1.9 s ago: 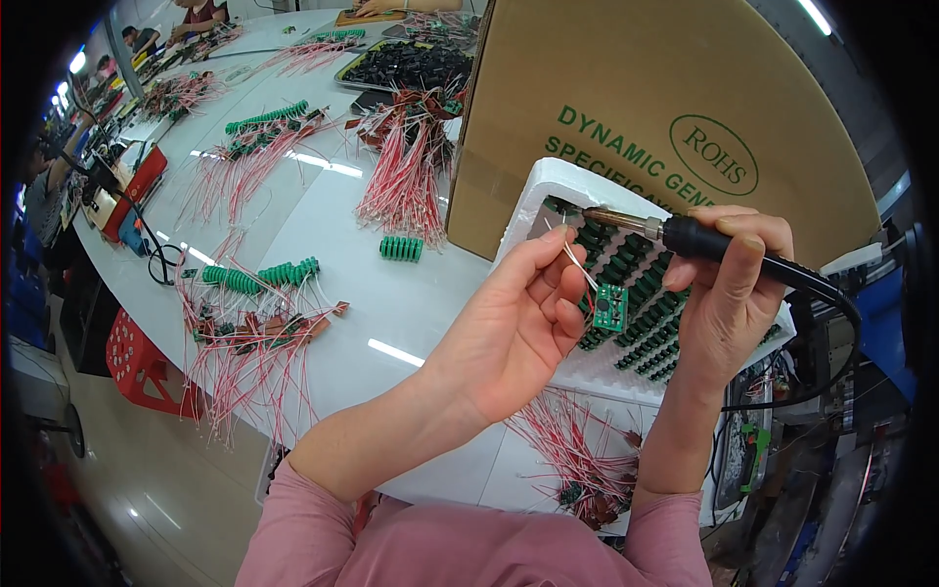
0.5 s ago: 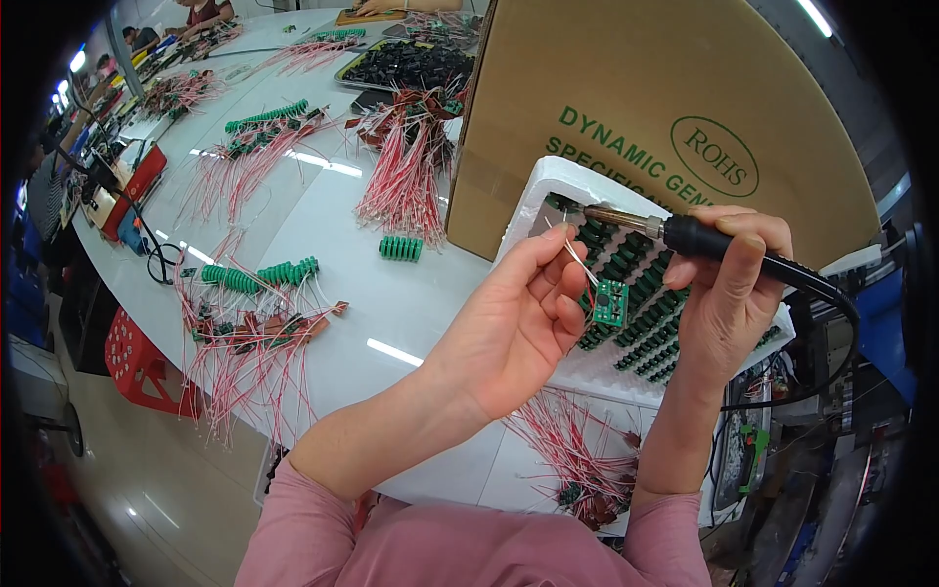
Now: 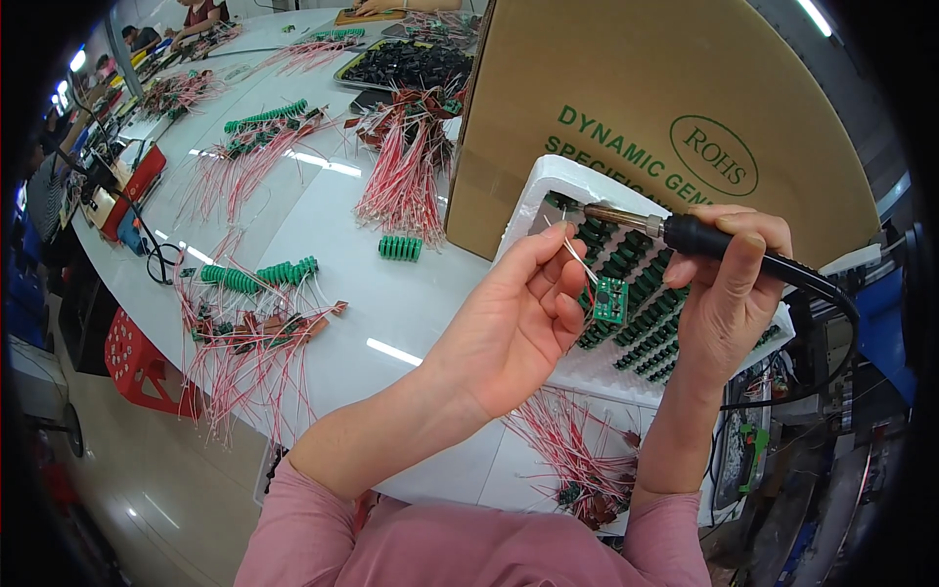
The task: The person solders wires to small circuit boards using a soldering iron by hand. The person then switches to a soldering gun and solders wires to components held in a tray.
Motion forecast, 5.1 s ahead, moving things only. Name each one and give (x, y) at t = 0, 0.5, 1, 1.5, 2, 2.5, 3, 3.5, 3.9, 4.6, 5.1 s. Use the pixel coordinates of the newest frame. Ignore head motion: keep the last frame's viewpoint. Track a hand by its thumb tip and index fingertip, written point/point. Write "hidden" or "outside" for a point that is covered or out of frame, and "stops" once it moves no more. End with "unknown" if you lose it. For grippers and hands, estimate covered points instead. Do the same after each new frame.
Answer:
black-handled soldering iron: hidden (694, 238) (698, 239) (692, 235) (692, 234) (699, 240) (745, 281) (745, 272) (742, 269) (716, 254) (709, 243)
small green circuit board with white and red wires: (610, 301) (610, 299) (611, 299) (610, 297) (611, 296) (610, 298) (602, 321) (595, 327) (584, 332) (622, 318) (620, 320)
left hand: (550, 232)/(566, 239) (547, 232)/(566, 239) (550, 232)/(566, 235) (547, 226)/(564, 233) (551, 230)/(564, 236) (551, 230)/(567, 233) (557, 242)/(567, 253) (562, 240)/(572, 255) (560, 249)/(572, 255) (556, 259)/(575, 253) (552, 244)/(579, 251)

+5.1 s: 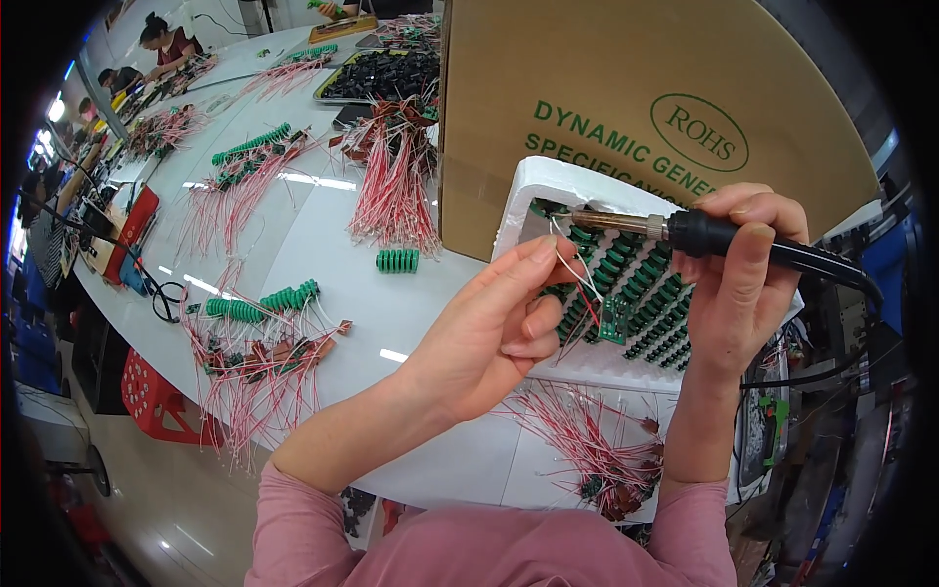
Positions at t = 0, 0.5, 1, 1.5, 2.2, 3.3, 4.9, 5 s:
black-handled soldering iron: (697, 233) (697, 213) (692, 209) (667, 206) (663, 197) (664, 192) hidden hidden
small green circuit board with white and red wires: (615, 320) (608, 316) (549, 334) (553, 328) (551, 321) (553, 315) stops
left hand: (537, 250)/(566, 253) (526, 246)/(555, 251) (504, 240)/(539, 240) (520, 240)/(541, 237) (523, 230)/(544, 231) (520, 229)/(542, 225) stops
right hand: (752, 231)/(745, 213) (764, 196)/(727, 188) (763, 179)/(723, 179) (737, 167)/(709, 175) (734, 167)/(701, 164) (723, 156)/(705, 161) unknown

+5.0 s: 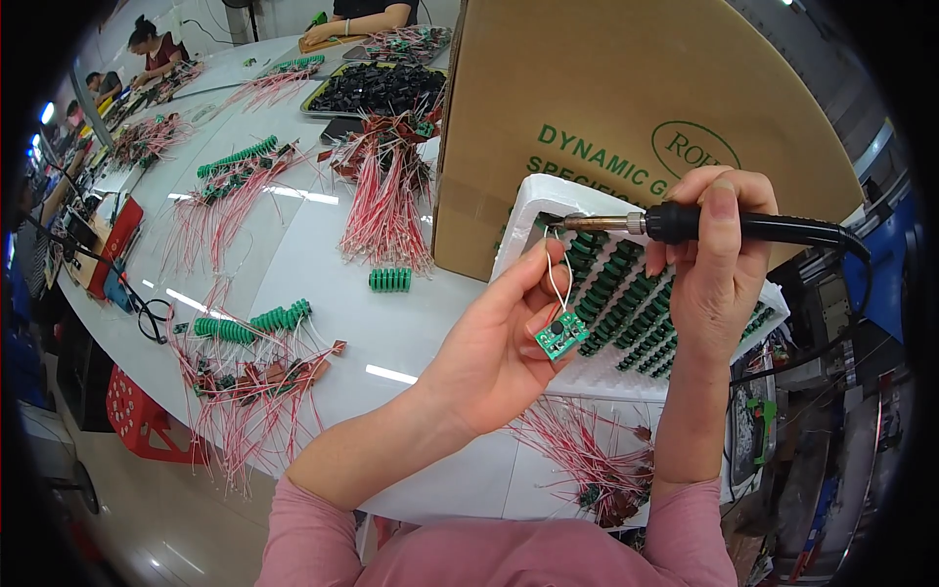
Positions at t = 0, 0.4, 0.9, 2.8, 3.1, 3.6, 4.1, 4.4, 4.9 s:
black-handled soldering iron: hidden (675, 224) hidden (673, 225) (673, 226) (674, 227) (678, 228) (727, 245) (804, 398)
small green circuit board with white and red wires: (560, 335) (559, 334) (558, 336) (563, 334) (563, 334) (561, 334) (562, 333) (566, 336) (612, 349)
left hand: (531, 253)/(552, 248) (530, 252)/(556, 249) (531, 251)/(552, 250) (532, 252)/(551, 250) (531, 251)/(550, 250) (530, 253)/(551, 251) (530, 253)/(551, 251) (535, 254)/(555, 255) (572, 255)/(602, 272)

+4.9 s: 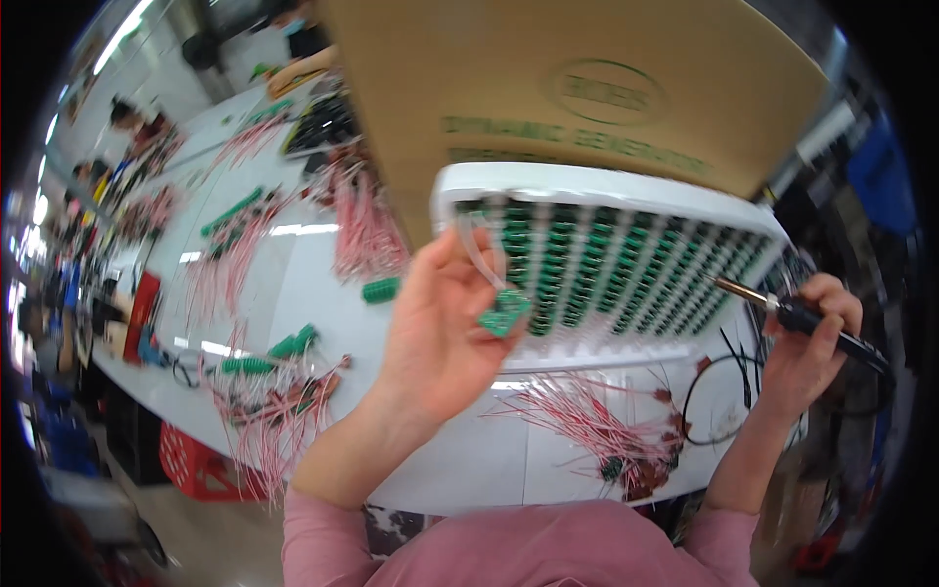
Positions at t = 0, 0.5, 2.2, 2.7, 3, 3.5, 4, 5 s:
black-handled soldering iron: (800, 317) (844, 369) (784, 252) (783, 243) (778, 238) (784, 244) (784, 244) hidden
small green circuit board with white and red wires: (503, 311) (522, 301) (498, 326) stops
green soldering gun: (797, 338) (797, 338) (797, 338) (797, 338) (797, 338) (797, 338) (797, 338) (857, 464)
left hand: (446, 234)/(481, 240) (536, 270)/(555, 269) outside outside outside outside outside (547, 543)/(546, 535)
right hand: (834, 320)/(825, 301) (854, 365)/(851, 361) (774, 249)/(777, 239) (774, 242)/(774, 232) (769, 232)/(767, 227) (751, 258)/(763, 250) (809, 434)/(815, 425) (837, 475)/(841, 459)

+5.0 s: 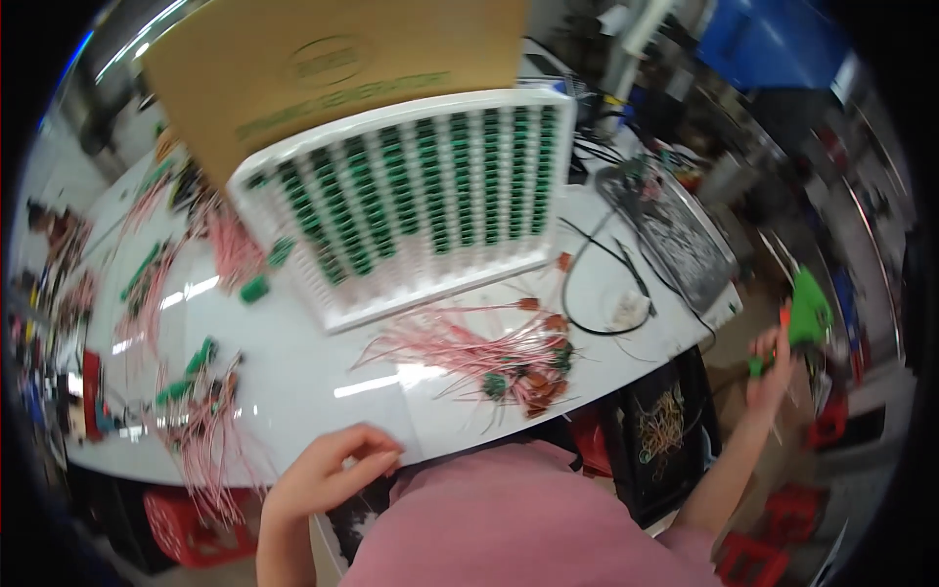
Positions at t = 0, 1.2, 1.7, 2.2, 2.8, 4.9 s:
small green circuit board with white and red wires: (279, 252) (279, 252) (271, 249) (256, 276) (244, 284) (231, 282)
green soldering gun: (807, 308) (614, 234) (511, 160) (443, 176) (419, 182) (389, 183)
left hand: (384, 462)/(389, 457) (215, 311)/(227, 301) (215, 251)/(231, 247) (212, 240)/(231, 235) (207, 240)/(223, 237) (198, 238)/(213, 236)
right hand: (776, 322)/(774, 304) (563, 315)/(525, 250) (397, 257)/(372, 195) (354, 257)/(334, 225) (325, 264)/(319, 225) (300, 257)/(302, 225)

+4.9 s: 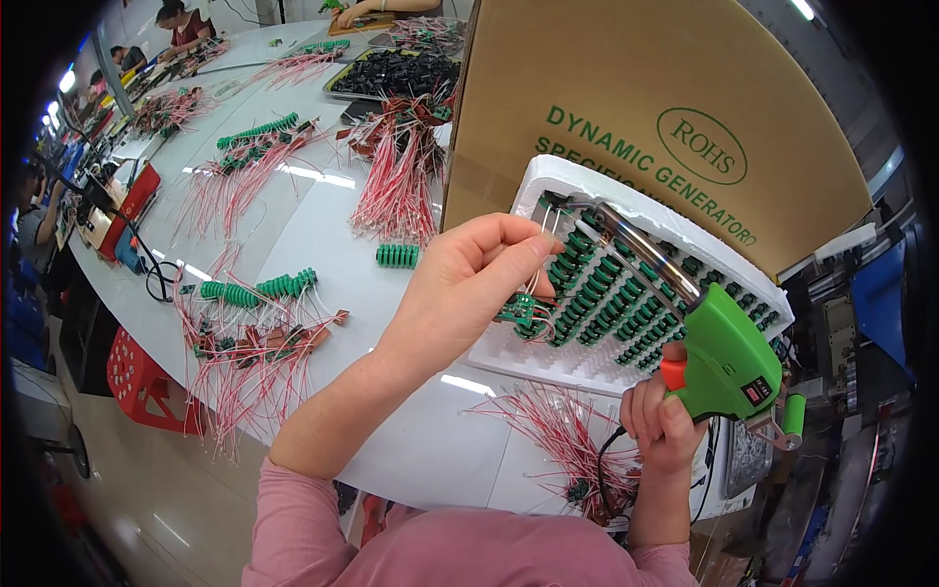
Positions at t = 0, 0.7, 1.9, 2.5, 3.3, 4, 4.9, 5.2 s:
small green circuit board with white and red wires: (515, 310) (515, 304) (521, 311) (520, 296) (525, 281) (527, 273) (549, 261) (552, 257)
green soldering gun: (725, 352) (716, 347) (747, 357) (732, 333) (723, 322) (719, 317) (711, 314) (711, 313)
left hand: (544, 240)/(553, 247) (545, 237)/(556, 242) (558, 242)/(561, 245) (561, 217)/(558, 232) (551, 206)/(551, 215) (548, 202)/(548, 210) (558, 200)/(551, 205) (557, 199)/(550, 204)
right hand: (672, 402)/(662, 341) (666, 393)/(654, 332) (699, 407)/(684, 345) (684, 386)/(668, 326) (675, 374)/(662, 316) (668, 370)/(656, 310) (657, 366)/(655, 307) (656, 366)/(654, 307)

